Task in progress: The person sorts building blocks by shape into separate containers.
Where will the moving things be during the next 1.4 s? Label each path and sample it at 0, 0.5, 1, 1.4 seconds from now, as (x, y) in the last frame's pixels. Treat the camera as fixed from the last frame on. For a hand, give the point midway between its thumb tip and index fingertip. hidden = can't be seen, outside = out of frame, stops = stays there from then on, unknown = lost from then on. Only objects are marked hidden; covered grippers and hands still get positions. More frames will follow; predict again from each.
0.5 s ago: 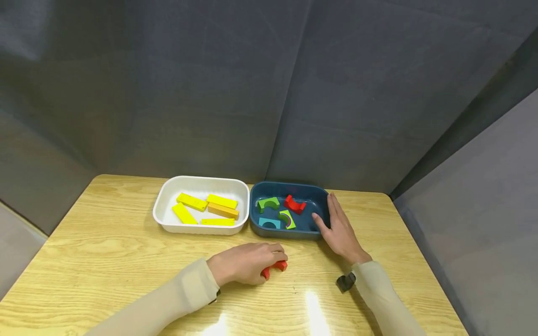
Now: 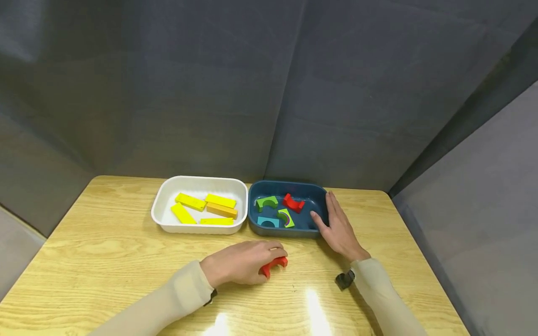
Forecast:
red arch block: (273, 264) (279, 248) (282, 226) (281, 211)
left hand: (284, 263) (291, 250) (293, 229) (293, 214)

